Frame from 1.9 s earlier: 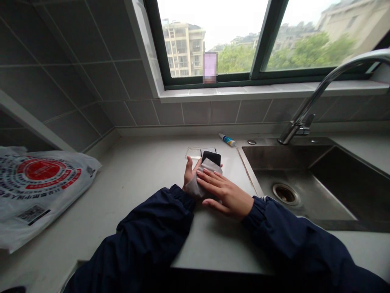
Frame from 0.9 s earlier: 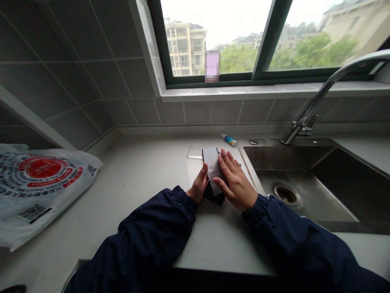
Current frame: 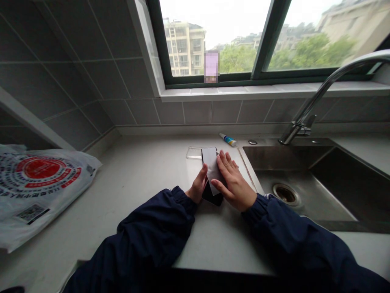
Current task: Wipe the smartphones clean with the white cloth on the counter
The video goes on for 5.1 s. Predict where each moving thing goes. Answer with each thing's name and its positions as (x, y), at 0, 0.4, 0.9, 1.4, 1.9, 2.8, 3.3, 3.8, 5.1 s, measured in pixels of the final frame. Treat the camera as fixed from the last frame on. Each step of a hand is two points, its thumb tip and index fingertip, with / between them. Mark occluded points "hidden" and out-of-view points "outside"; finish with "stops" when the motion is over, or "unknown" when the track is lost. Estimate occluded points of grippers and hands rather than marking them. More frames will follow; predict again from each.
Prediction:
pink smartphone with black screen: (215, 184) (212, 177) (209, 170) (203, 168) (208, 167) (213, 182) stops
white cloth: (216, 173) (213, 174) (205, 178) (205, 179) (208, 177) (215, 172) stops
left hand: (207, 162)/(221, 157) (197, 160)/(217, 156) (186, 156)/(210, 157) (183, 154)/(207, 153) (189, 156)/(209, 154) (198, 158)/(219, 157) stops
right hand: (213, 181)/(218, 154) (208, 191)/(207, 163) (204, 205)/(194, 182) (208, 197)/(197, 185) (208, 190)/(203, 171) (212, 182)/(214, 158) (211, 183)/(213, 159) stops

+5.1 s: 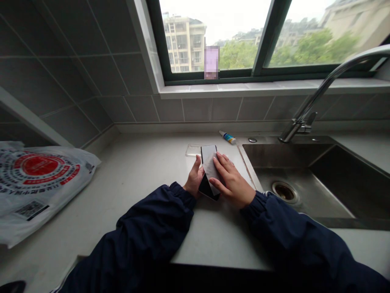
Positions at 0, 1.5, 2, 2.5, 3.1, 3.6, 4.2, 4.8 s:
pink smartphone with black screen: (212, 179) (207, 168) (207, 168) (212, 179) (215, 185) (215, 182) (218, 176) (214, 181)
white cloth: (213, 168) (207, 179) (207, 174) (213, 169) (217, 170) (213, 173) (215, 177) (219, 168)
left hand: (198, 156)/(219, 154) (187, 154)/(215, 157) (188, 154)/(211, 153) (197, 155)/(221, 155) (205, 159)/(226, 159) (197, 156)/(224, 159) (196, 157)/(224, 162) (201, 156)/(224, 160)
right hand: (210, 180)/(212, 158) (208, 194)/(198, 184) (206, 190)/(202, 170) (211, 179)/(213, 157) (214, 175)/(213, 162) (209, 184)/(206, 170) (204, 194)/(202, 179) (217, 171)/(217, 157)

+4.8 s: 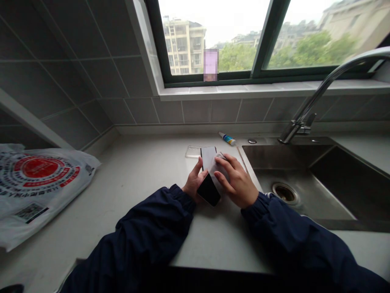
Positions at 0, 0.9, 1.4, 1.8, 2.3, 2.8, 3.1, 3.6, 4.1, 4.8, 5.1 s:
pink smartphone with black screen: (214, 183) (205, 169) (207, 167) (211, 172) (213, 177) (212, 174) (210, 170) (212, 173) (215, 174) (215, 174) (217, 176)
white cloth: (218, 170) (210, 173) (206, 182) (208, 173) (213, 173) (209, 178) (206, 176) (208, 178) (212, 176) (212, 183) (211, 179)
left hand: (200, 158)/(224, 162) (190, 154)/(209, 152) (189, 154)/(212, 156) (194, 156)/(215, 156) (196, 156)/(218, 156) (192, 157)/(217, 158) (189, 156)/(212, 157) (192, 156)/(223, 161) (196, 157)/(228, 166) (194, 156)/(224, 161) (197, 158)/(228, 167)
right hand: (216, 173)/(216, 159) (213, 178)/(208, 164) (207, 196)/(197, 180) (207, 188)/(203, 165) (208, 189)/(202, 169) (204, 204)/(196, 175) (207, 191)/(196, 182) (207, 192)/(199, 180) (207, 195)/(201, 189) (206, 195)/(204, 180) (209, 197)/(203, 190)

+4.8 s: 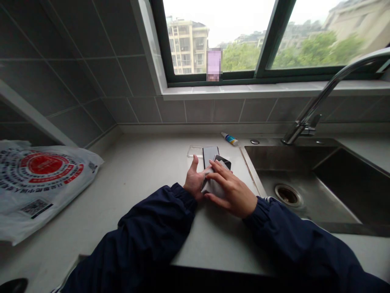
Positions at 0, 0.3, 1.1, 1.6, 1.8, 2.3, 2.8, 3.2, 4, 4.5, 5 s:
pink smartphone with black screen: (217, 174) (219, 176) (214, 171) (212, 168) (210, 168) (206, 166) (204, 165) (206, 166) (212, 177) (215, 180) (219, 190)
white cloth: (214, 182) (213, 179) (211, 176) (209, 177) (208, 177) (206, 174) (206, 174) (207, 173) (217, 165) (223, 168) (225, 169)
left hand: (196, 156)/(226, 161) (200, 157)/(230, 167) (193, 154)/(223, 157) (190, 154)/(216, 155) (189, 153)/(214, 154) (188, 153)/(211, 152) (186, 154)/(209, 153) (188, 153)/(210, 152) (199, 156)/(220, 155) (203, 157)/(225, 159) (211, 162)/(234, 171)
right hand: (208, 194)/(206, 179) (211, 197)/(205, 190) (207, 196)/(201, 182) (207, 193)/(202, 174) (208, 190)/(205, 171) (211, 186)/(207, 166) (212, 186)/(206, 169) (209, 190)/(205, 172) (216, 176)/(217, 158) (221, 169)/(222, 156) (220, 173)/(216, 161)

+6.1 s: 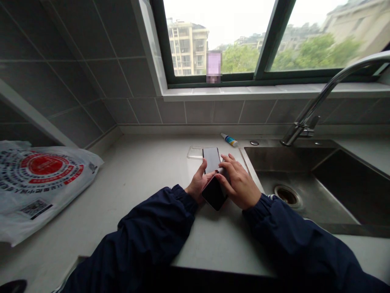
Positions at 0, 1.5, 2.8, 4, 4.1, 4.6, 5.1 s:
pink smartphone with black screen: (217, 186) (217, 183) (214, 178) (207, 170) (207, 169) (207, 169) (213, 171)
white cloth: (225, 171) (225, 172) (224, 173) (212, 177) (211, 179) (206, 186) (206, 180)
left hand: (205, 159)/(230, 165) (203, 159)/(228, 167) (197, 156)/(221, 158) (190, 156)/(213, 155) (189, 156)/(214, 155) (189, 156)/(216, 158) (193, 156)/(219, 159)
right hand: (218, 175)/(217, 167) (221, 171)/(221, 158) (230, 164)/(228, 157) (221, 180)/(209, 166) (220, 181)/(207, 168) (213, 190)/(201, 177) (211, 191)/(201, 178)

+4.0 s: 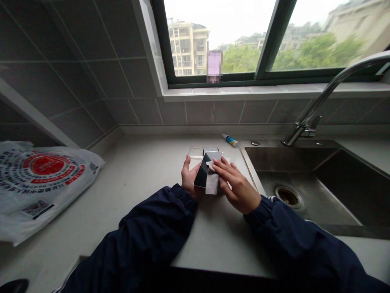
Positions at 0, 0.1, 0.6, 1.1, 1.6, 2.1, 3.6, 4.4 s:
pink smartphone with black screen: (208, 170) (208, 169) (208, 169) (214, 171) (214, 171) (216, 175) (213, 165) (216, 161)
white cloth: (213, 177) (212, 179) (206, 186) (207, 180) (207, 179) (211, 179) (217, 181) (223, 179)
left hand: (191, 156)/(214, 155) (190, 156)/(214, 155) (190, 156)/(217, 158) (193, 157)/(220, 159) (194, 156)/(218, 159) (198, 157)/(223, 159) (212, 163)/(216, 156) (199, 153)/(208, 149)
right hand: (222, 180)/(210, 166) (221, 181)/(208, 168) (213, 190)/(202, 178) (212, 192)/(201, 178) (213, 190)/(201, 178) (211, 185)/(211, 165) (215, 180)/(212, 161) (224, 169)/(218, 163)

